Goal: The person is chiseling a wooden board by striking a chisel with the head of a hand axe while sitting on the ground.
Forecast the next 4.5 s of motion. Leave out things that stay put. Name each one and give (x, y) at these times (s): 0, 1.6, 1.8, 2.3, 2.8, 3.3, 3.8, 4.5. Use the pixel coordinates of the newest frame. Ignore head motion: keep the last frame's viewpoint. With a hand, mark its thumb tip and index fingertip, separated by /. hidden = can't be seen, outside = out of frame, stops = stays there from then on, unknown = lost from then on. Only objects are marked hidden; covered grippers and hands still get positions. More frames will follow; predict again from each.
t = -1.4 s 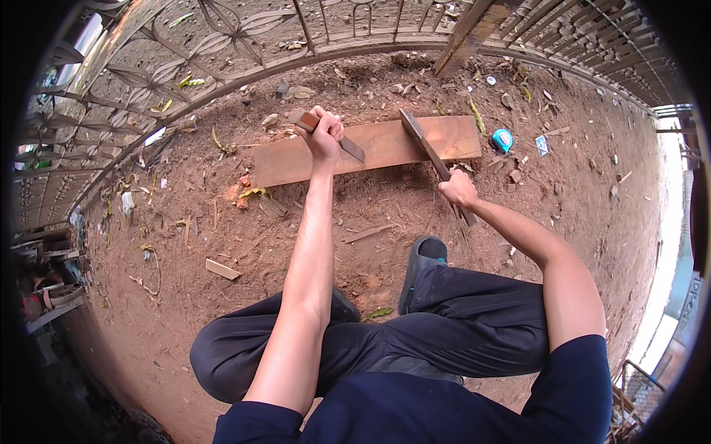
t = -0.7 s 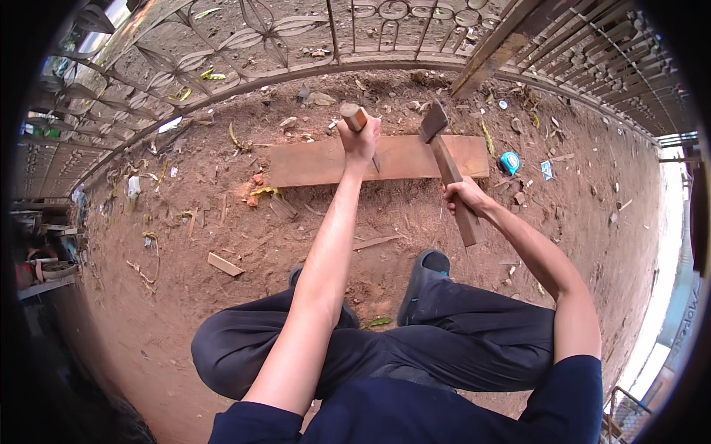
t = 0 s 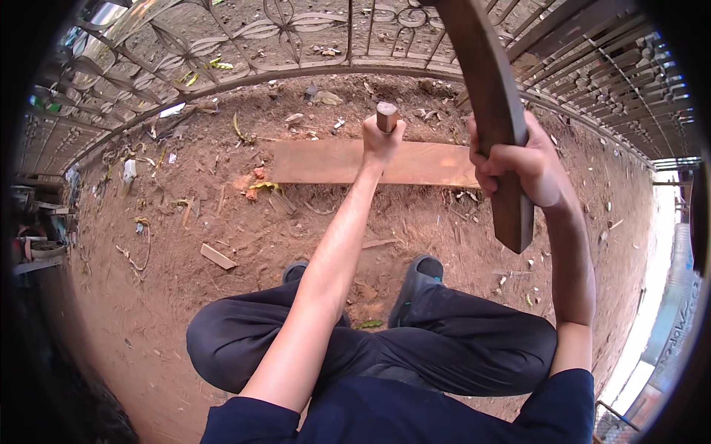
wooden-handled chisel: (384, 129) (377, 123) (366, 127) (370, 121) (366, 121) (364, 125) (370, 126) (370, 126)
hand axe with wooden handle: (494, 100) (448, 185) (449, 186) (450, 187) stops
left hand: (402, 122)/(395, 129) (392, 104)/(389, 111) (376, 102)/(367, 110) (378, 91)/(377, 98) (371, 89)/(365, 96) (370, 98)/(363, 99) (376, 98)/(373, 102) (376, 97)/(372, 100)
right hand: (488, 159)/(478, 145) (448, 214)/(448, 211) (450, 214)/(453, 213) (450, 215)/(451, 214) stops

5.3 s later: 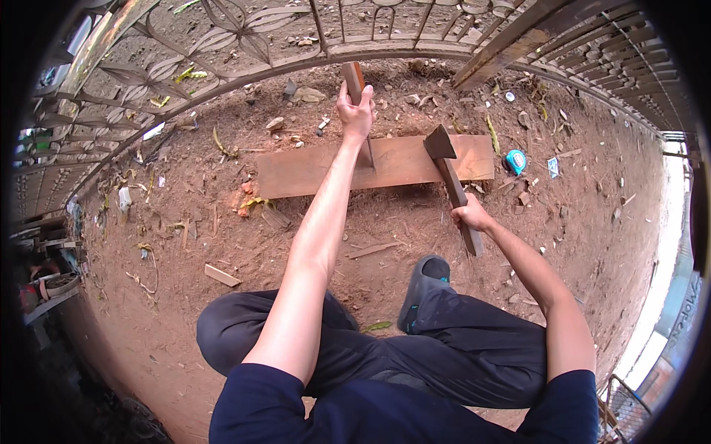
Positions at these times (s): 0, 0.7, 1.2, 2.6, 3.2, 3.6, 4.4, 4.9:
wooden-handled chisel: (362, 115) (361, 119) (360, 129) (357, 135) (346, 135) (323, 155) (355, 137) (381, 123)
hand axe with wooden handle: (452, 183) (454, 183) (451, 181) (452, 182) (452, 180) (451, 180) (453, 183) (462, 167)
left hand: (371, 86)/(366, 87) (372, 98)/(366, 99) (372, 113)/(365, 114) (368, 119)/(362, 120) (343, 111)/(349, 124) (291, 135)/(308, 139) (356, 116)/(358, 127) (400, 115)/(391, 112)
right hand: (453, 214)/(454, 209) (454, 213)/(455, 208) (452, 212)/(454, 210) (452, 211)/(453, 209) (452, 211)/(453, 209) (452, 210)/(453, 208) (453, 210)/(454, 209) (464, 197)/(465, 199)

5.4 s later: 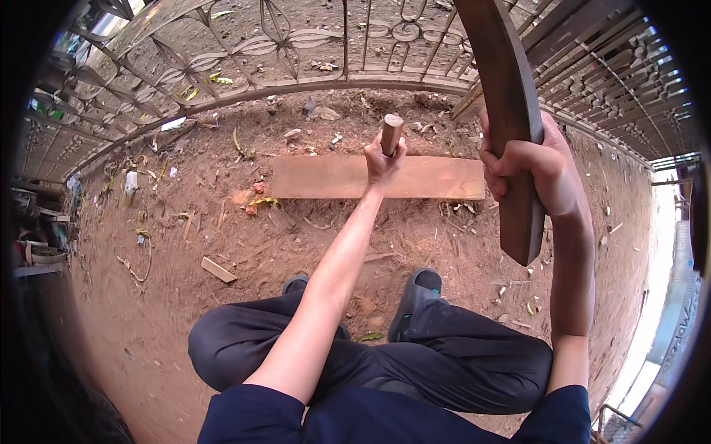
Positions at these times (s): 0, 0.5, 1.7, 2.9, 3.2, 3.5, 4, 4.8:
wooden-handled chisel: (388, 145) (386, 146) (381, 133) (354, 145) (354, 145) (354, 144) (355, 144) (366, 136)
hand axe with wooden handle: (511, 100) (475, 129) (447, 204) stops
left hand: (404, 142)/(398, 137) (402, 142)/(396, 136) (391, 116)/(388, 123) (353, 117)/(353, 124) (352, 117)/(352, 124) (352, 116)/(352, 124) (353, 117)/(354, 123) (369, 114)/(369, 124)
right hand: (498, 158)/(492, 145) (482, 194)/(477, 181) (448, 234)/(442, 229) (454, 235)/(455, 232) stops

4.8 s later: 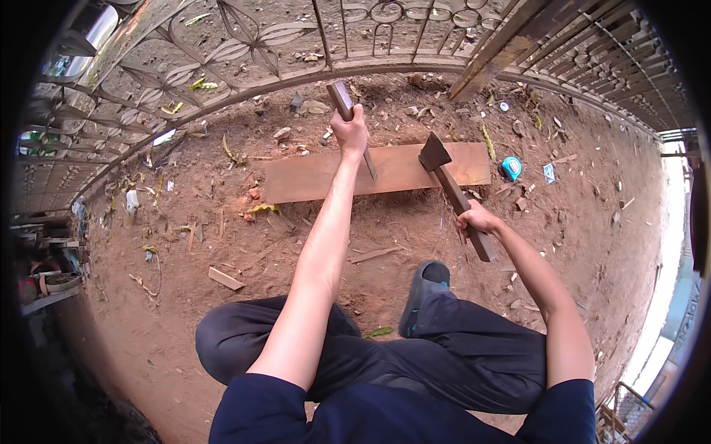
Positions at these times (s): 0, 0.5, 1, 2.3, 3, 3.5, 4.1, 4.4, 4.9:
wooden-handled chisel: (354, 129) (359, 128) (372, 131) (329, 155) stops
left hand: (356, 105)/(356, 115) (370, 110)/(366, 116) (385, 124)/(381, 125) (320, 134)/(324, 141) (311, 135)/(317, 147) stops

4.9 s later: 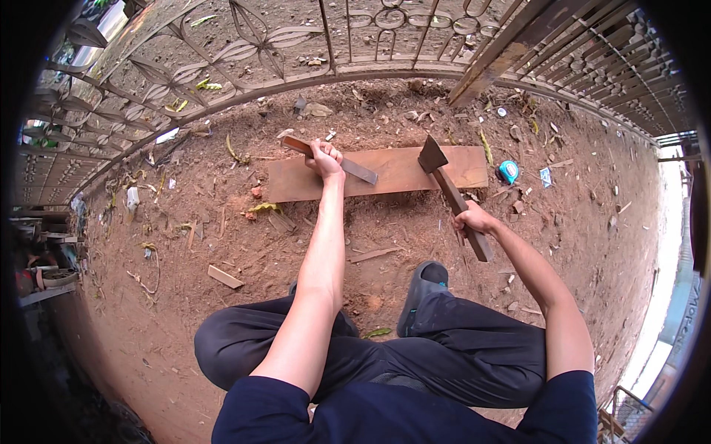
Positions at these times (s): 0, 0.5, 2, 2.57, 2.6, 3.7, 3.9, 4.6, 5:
wooden-handled chisel: (331, 159) (352, 139) (382, 135) (378, 127) (376, 126) (344, 142) stops
hand axe with wooden handle: (452, 193) (450, 193) (433, 124) (446, 172) (444, 177) (449, 195) stops
left hand: (315, 137)/(322, 149) (356, 122)/(356, 128) (396, 130)/(390, 130) (389, 118)/(385, 124) (386, 117)/(383, 122) (337, 115)/(340, 122) stops
right hand: (458, 223)/(459, 222) (455, 223)/(456, 220) (439, 194)/(437, 181) (443, 201)/(445, 200) (442, 207)/(444, 206) (459, 227)/(457, 222) stops

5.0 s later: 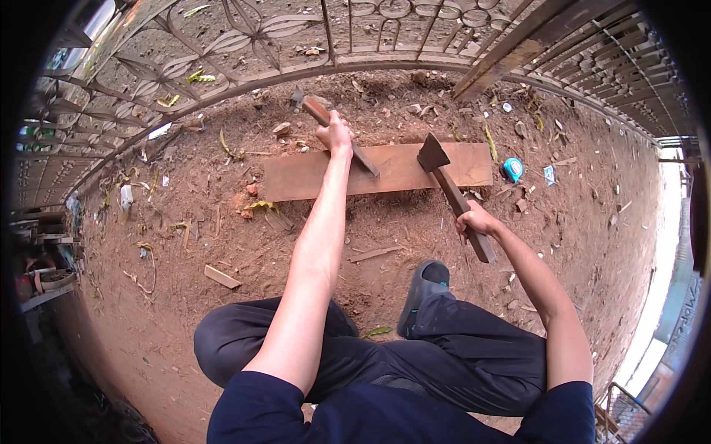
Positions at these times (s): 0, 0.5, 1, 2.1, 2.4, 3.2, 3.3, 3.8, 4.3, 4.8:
wooden-handled chisel: (342, 137) (353, 129) (371, 125) (384, 127) (382, 128) (360, 124) (363, 125) (337, 143) (336, 143) (342, 136)
hand axe with wooden handle: (453, 192) (454, 193) (453, 192) (458, 133) (458, 126) (450, 199) stops
left hand: (335, 110)/(337, 117) (347, 105)/(349, 113) (382, 110)/(378, 117) (398, 126)/(392, 117) (398, 125)/(393, 123) (368, 100)/(368, 106) (364, 101)/(364, 108) (324, 117)/(328, 127) (325, 115)/(329, 128) (338, 110)/(340, 120)
right hand: (461, 224)/(460, 221) (461, 223)/(460, 220) (462, 223)/(463, 222) (467, 195)/(461, 177) (465, 187)/(464, 173) (463, 227)/(464, 224) stops

